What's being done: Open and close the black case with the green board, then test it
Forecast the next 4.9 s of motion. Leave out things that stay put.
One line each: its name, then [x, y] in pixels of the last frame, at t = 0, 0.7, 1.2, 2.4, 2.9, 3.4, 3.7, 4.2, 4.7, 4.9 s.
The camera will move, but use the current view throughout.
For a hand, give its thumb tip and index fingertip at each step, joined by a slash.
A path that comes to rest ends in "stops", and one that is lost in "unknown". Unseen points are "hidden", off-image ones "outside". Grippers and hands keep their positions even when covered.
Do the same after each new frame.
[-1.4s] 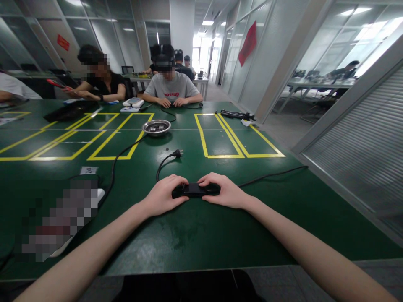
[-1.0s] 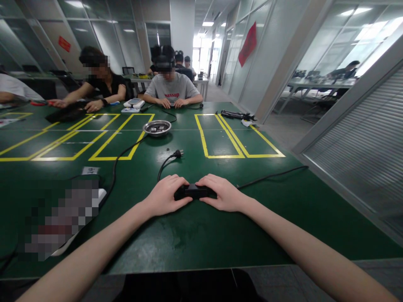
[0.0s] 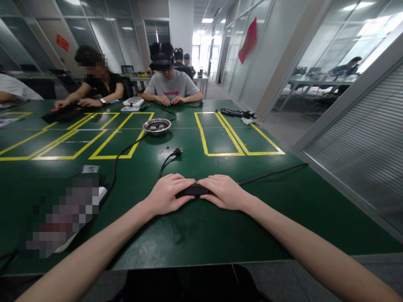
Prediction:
black case lid: [196, 188] [193, 185] [196, 184] [199, 184] [257, 138] [262, 145] [265, 149] [269, 148] [269, 148] [265, 150]
black case base: [196, 193] [195, 191] [196, 191] [199, 189] [256, 143] [260, 151] [262, 156] [264, 154] [265, 155] [261, 156]
green circuit board with power cord: [196, 190] [194, 188] [196, 187] [199, 186] [256, 140] [260, 148] [262, 153] [266, 151] [267, 151] [263, 152]
left hand: [194, 197]/[197, 183] [192, 190]/[195, 178] [191, 193]/[192, 183] [191, 190]/[194, 177] [189, 189]/[195, 178] [189, 192]/[195, 182] stops
right hand: [199, 197]/[195, 187] [203, 192]/[193, 187] [202, 193]/[194, 181] [200, 192]/[190, 179] [252, 142]/[255, 135] unknown

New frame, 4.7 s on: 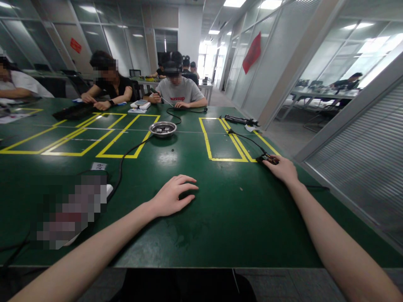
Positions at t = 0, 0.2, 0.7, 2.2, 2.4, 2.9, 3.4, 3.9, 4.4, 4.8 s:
black case lid: [272, 156] [268, 157] [221, 177] [199, 180] [199, 180] [198, 179] [198, 177] stops
black case base: [268, 163] [264, 163] [217, 190] [208, 210] [209, 211] [205, 205] [204, 202] [203, 199] stops
green circuit board with power cord: [269, 159] [266, 160] [218, 184] [201, 193] [201, 192] [199, 191] [198, 189] stops
left hand: [193, 196]/[199, 191] [193, 196]/[199, 192] [193, 195]/[200, 183] [192, 193]/[192, 190] [192, 193]/[192, 189] [190, 193]/[192, 189] [189, 189]/[189, 185] [188, 188]/[190, 181] [190, 192]/[194, 181] [189, 196]/[193, 181]
right hand: [261, 160]/[266, 158] [257, 162]/[262, 158] [214, 195]/[209, 181] [205, 216]/[197, 185] [204, 215]/[197, 184] [200, 203]/[196, 181] [198, 200]/[195, 180] [202, 197]/[197, 181] [202, 195]/[199, 177] [209, 197]/[204, 178]

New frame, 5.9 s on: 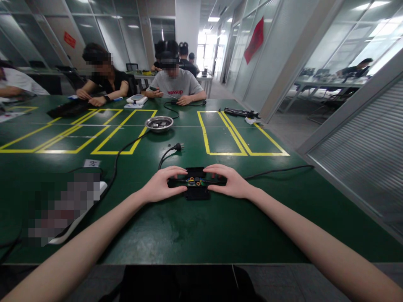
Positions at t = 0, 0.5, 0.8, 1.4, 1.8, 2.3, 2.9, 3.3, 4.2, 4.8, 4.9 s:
black case base: [198, 195] [198, 195] [198, 195] [198, 195] [198, 195] [197, 189] [196, 185] stops
green circuit board with power cord: [195, 182] [195, 180] [195, 179] [198, 188] [197, 191] [196, 186] [195, 182] stops
left hand: [186, 188]/[189, 175] [181, 179]/[183, 179] [181, 178]/[183, 179] [182, 186]/[183, 187] [181, 189]/[182, 190] [181, 186]/[182, 187] [181, 183]/[181, 185] [181, 182]/[181, 185] [183, 182]/[184, 183] stops
right hand: [208, 187]/[202, 174] [213, 180]/[215, 182] [214, 178]/[214, 180] [214, 182]/[215, 186] [213, 186]/[215, 189] [211, 185]/[211, 187] [209, 182]/[207, 185] [209, 181]/[208, 184] [208, 183]/[205, 182] [207, 185]/[207, 186] [207, 185]/[207, 186]

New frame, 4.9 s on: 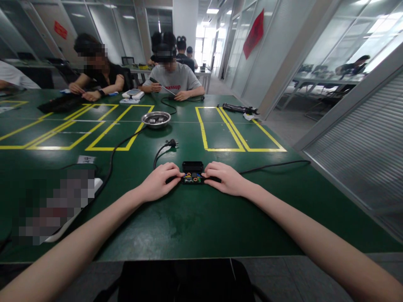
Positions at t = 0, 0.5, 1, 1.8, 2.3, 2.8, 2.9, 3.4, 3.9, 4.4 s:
black case lid: [193, 166] [192, 167] [191, 169] [192, 168] [193, 169] [193, 169] [193, 169] [194, 171] [192, 176] [192, 178]
left hand: [180, 178]/[182, 181] [180, 176]/[182, 168] [183, 187]/[184, 168] [184, 187]/[186, 166] [183, 186]/[186, 166] [183, 186]/[185, 165] [183, 186]/[185, 165] [183, 185]/[183, 168] [182, 186]/[183, 172] [183, 187]/[182, 175]
right hand: [204, 181]/[204, 182] [204, 171]/[199, 168] [204, 173]/[197, 173] [204, 171]/[202, 175] [204, 172]/[203, 168] [204, 172]/[197, 162] [204, 172]/[197, 164] [204, 173]/[199, 167] [202, 182]/[197, 176] [201, 187]/[196, 180]

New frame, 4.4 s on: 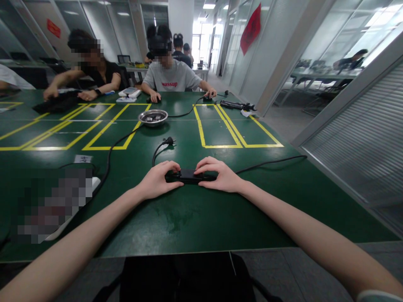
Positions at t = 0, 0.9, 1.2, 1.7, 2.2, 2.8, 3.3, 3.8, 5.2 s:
black case lid: [190, 174] [190, 173] [191, 173] [190, 172] [191, 174] [191, 175] [193, 176] [192, 180] [198, 166]
black case base: [191, 181] [191, 181] [191, 180] [190, 178] [191, 179] [192, 180] [193, 181] [194, 186] [197, 172]
green circuit board with power cord: [191, 178] [191, 177] [191, 177] [190, 176] [191, 177] [191, 178] [193, 178] [193, 182] [198, 168]
left hand: [181, 184]/[180, 173] [184, 181]/[189, 170] [184, 179]/[188, 169] [185, 179]/[189, 168] [186, 181]/[188, 173] [188, 183]/[189, 174] [190, 184]/[190, 172] [192, 185]/[187, 181] [186, 176]/[188, 162]
right hand: [199, 184]/[194, 177] [199, 182]/[191, 176] [199, 181]/[190, 176] [195, 179]/[190, 172] [194, 181]/[190, 174] [193, 184]/[192, 175] [197, 181]/[191, 173] [203, 180]/[190, 173] [201, 169]/[197, 164]

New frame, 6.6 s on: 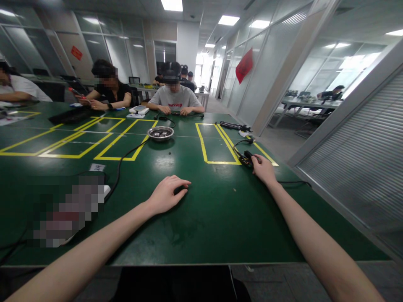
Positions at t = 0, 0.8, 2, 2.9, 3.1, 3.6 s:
black case lid: [249, 158] [260, 158] [197, 193] [194, 183] stops
black case base: [246, 164] [248, 163] [196, 216] [196, 208] stops
green circuit board with power cord: [247, 162] [257, 159] [199, 201] [201, 194] [202, 191] [201, 194]
left hand: [186, 190]/[191, 186] [186, 190]/[191, 187] [194, 204]/[195, 193] [190, 204]/[192, 187] [188, 207]/[191, 187] [187, 202]/[189, 187]
right hand: [251, 158]/[250, 157] [254, 158]/[256, 155] [199, 211]/[191, 196] [199, 202]/[196, 192] [200, 198]/[197, 189] [198, 202]/[195, 193]

